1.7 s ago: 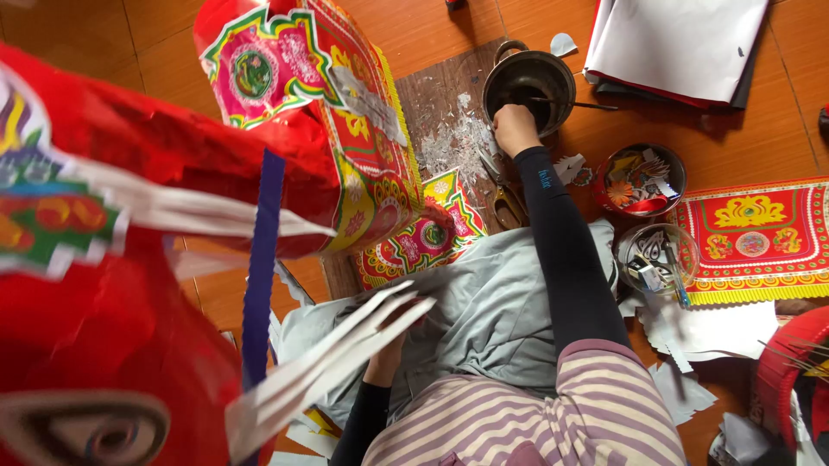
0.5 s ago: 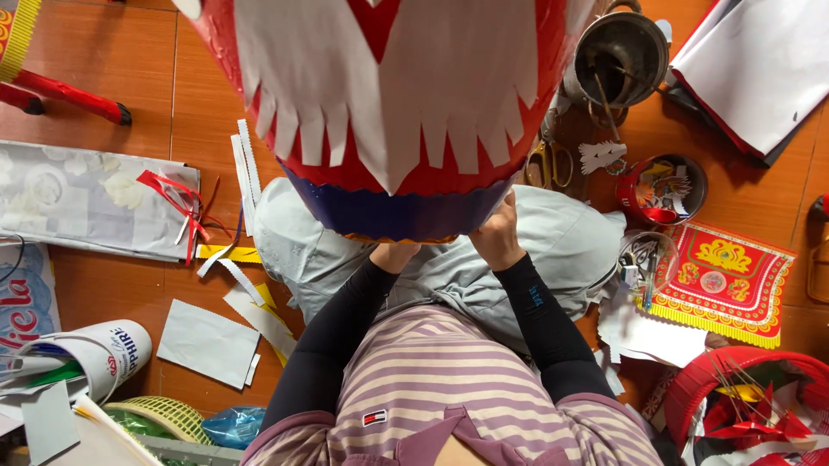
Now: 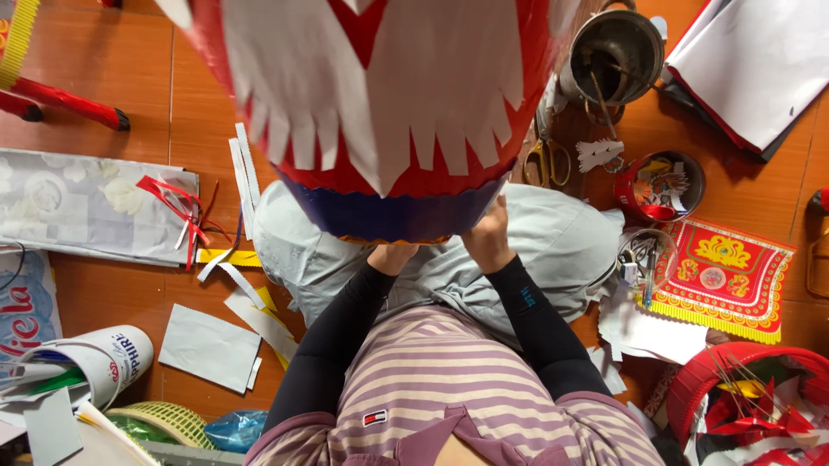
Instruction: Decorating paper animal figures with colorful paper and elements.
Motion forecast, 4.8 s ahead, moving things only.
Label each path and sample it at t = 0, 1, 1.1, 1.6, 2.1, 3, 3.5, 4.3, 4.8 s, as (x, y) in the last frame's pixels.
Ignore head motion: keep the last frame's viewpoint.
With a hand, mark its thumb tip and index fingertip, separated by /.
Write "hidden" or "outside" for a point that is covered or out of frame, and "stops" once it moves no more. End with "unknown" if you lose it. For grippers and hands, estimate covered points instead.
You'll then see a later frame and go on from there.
red paper horse with white face and blue muzzle band: (386, 97) outside outside outside outside outside outside outside outside
slim craft knife: (649, 282) (649, 282) (649, 282) (649, 282) (649, 282) (699, 245) (726, 215) hidden hidden
left hand: (428, 201)/(440, 191) (343, 66)/(324, 22) (351, 76)/(327, 31) (360, 102)/(337, 45) (333, 104)/(318, 51) (346, 146)/(330, 121) (287, 141)/(277, 122) (329, 111)/outside (376, 35)/outside
right hand: (461, 207)/(456, 201) (588, 49)/(600, 34) (572, 48)/(582, 31) (584, 64)/(601, 32) (553, 77)/outside (695, 253)/(692, 252) (682, 263)/(693, 262) unknown

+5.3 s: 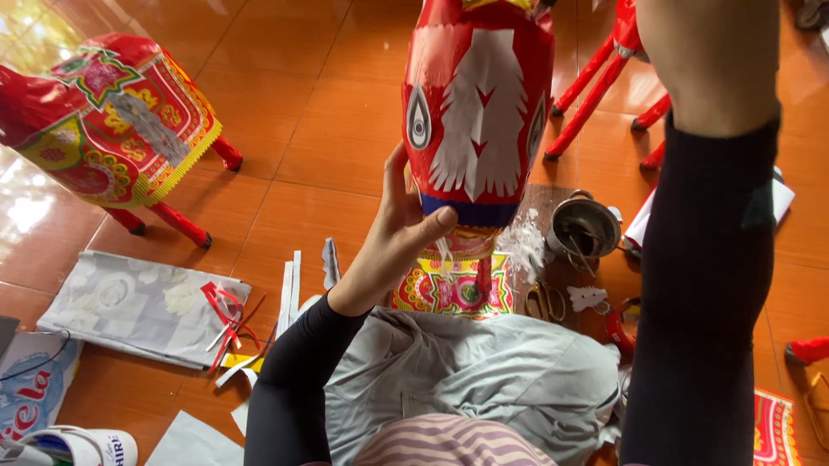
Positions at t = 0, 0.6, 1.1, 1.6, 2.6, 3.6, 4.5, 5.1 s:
red paper horse with white face and blue muzzle band: (474, 136) (484, 143) (503, 146) (448, 185) (543, 217) stops
pointed red paper ear: hidden hidden hidden hidden hidden outside (546, 411) (527, 393)
left hand: (452, 211)/(416, 138) (464, 216)/(415, 136) (472, 223)/(429, 144) (372, 249)/(365, 215) (412, 322)/(416, 314) (424, 314)/(426, 311) (541, 398)/(569, 384) (518, 400)/(532, 380)
right hand: outside/(608, 2) (537, 6)/(538, 26) unknown

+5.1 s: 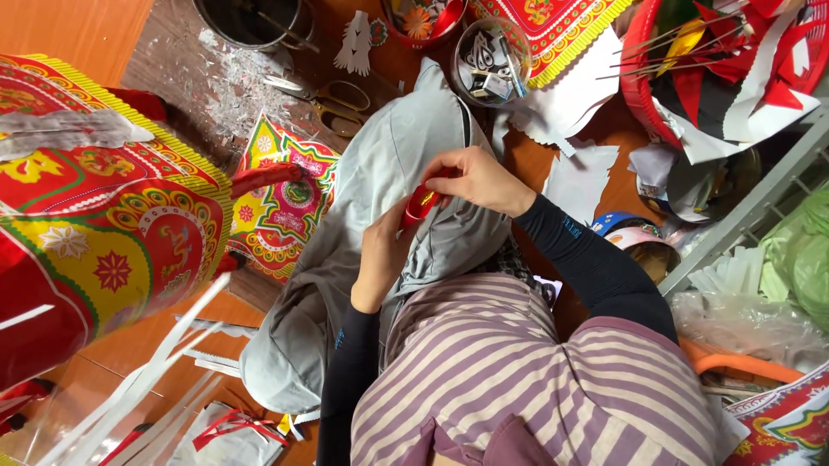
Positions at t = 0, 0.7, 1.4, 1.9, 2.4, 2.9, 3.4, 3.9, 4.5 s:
pointed red paper ear: (421, 205) (418, 215) (454, 232) (455, 230) (448, 227) stops
pointed red paper ear: hidden hidden hidden hidden (675, 82) (349, 171) (340, 199) (356, 221) (343, 241)
left hand: (421, 223)/(408, 196) (410, 214)/(413, 204) (441, 233)/(445, 228) (440, 231)/(442, 219) (405, 218)/(404, 208) (379, 209)/(344, 186) (349, 231)/(341, 216) (362, 235)/(352, 225) (356, 261)/(341, 241)
right hand: (429, 184)/(423, 182) (423, 208)/(422, 201) (705, 89)/(701, 78) (723, 99)/(713, 82) (698, 99)/(682, 90) (369, 200)/(359, 190) (346, 228)/(327, 212) (346, 214)/(346, 211) (359, 219)/(348, 216)

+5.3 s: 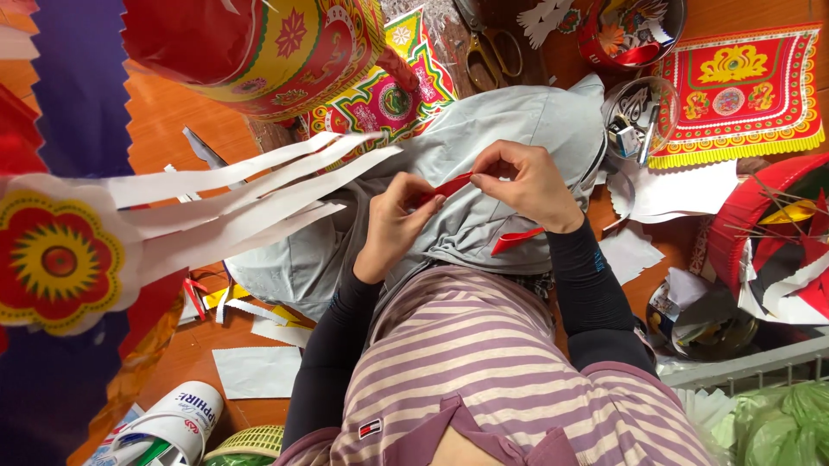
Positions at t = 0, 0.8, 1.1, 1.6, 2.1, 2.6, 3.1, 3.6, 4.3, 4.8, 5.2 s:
pointed red paper ear: (449, 188) (446, 188) (454, 190) (449, 182) (463, 166) (446, 180) (463, 183) (482, 186) (487, 191) (492, 184) (498, 190)
left hand: (442, 198)/(433, 191) (436, 195)/(437, 187) (438, 200)/(439, 190) (439, 195)/(442, 190) (443, 186)/(446, 180) (434, 195)/(436, 189) (459, 212)/(451, 180) (462, 229)/(481, 210) (475, 230)/(499, 213) (487, 232)/(506, 219) (490, 236)/(517, 218)
right hand: (474, 180)/(475, 173) (472, 175)/(489, 150) (475, 174)/(491, 162) (473, 165)/(468, 169) (456, 174)/(451, 173) (520, 129)/(502, 139) (486, 156)/(480, 156) (487, 164)/(478, 167) (492, 165)/(479, 161) (538, 189)/(537, 171) (558, 220)/(552, 214)

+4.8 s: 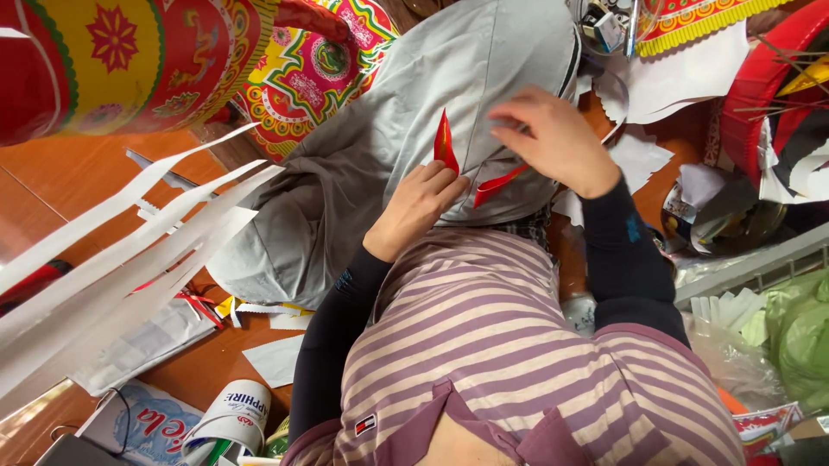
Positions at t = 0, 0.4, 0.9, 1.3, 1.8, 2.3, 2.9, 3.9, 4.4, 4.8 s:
pointed red paper ear: (496, 185) (497, 179) (477, 172) (468, 185) (458, 163) (399, 166) (363, 169) (291, 196) (288, 206) (277, 208)
pointed red paper ear: (444, 145) (454, 148) (441, 153) (439, 155) (419, 149) (363, 165) hidden (256, 216) (249, 218) (245, 229)
long thin glue brush: hidden hidden hidden hidden hidden hidden outside (316, 234) (321, 239) (277, 271)
left hand: (452, 197)/(468, 179) (458, 200)/(482, 174) (461, 207)/(464, 198) (452, 207)/(452, 204) (448, 198)/(443, 191) (398, 197)/(394, 194) (356, 186)/(354, 174) (291, 216)/(297, 207) (283, 230)/(298, 227) (275, 237)/(285, 239)
right hand: (492, 138)/(488, 118) (525, 164)/(519, 158) (493, 157)/(485, 142) (471, 168)/(466, 160) (464, 136)/(459, 129) outside outside (419, 193)/(397, 183) (421, 192)/(402, 184) (395, 196)/(371, 194)

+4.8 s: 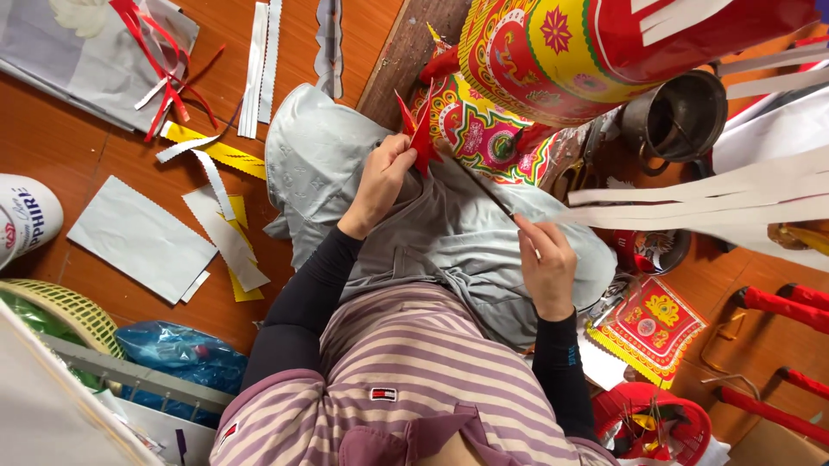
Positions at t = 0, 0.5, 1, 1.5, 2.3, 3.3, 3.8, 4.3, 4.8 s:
pointed red paper ear: (424, 136) (426, 130) (448, 139) (528, 191) hidden hidden hidden hidden hidden
pointed red paper ear: (405, 119) (408, 104) (438, 122) (512, 170) hidden hidden hidden hidden hidden
long thin glue brush: (482, 188) (495, 201) (637, 210) (768, 217) stops
left hand: (414, 150)/(410, 158) (415, 153)/(406, 155) (439, 159)/(437, 156) (514, 210)/(516, 205) unknown
right hand: (520, 232)/(516, 215) (517, 232)/(516, 219) (679, 195)/(684, 187) (522, 214)/(523, 188) unknown

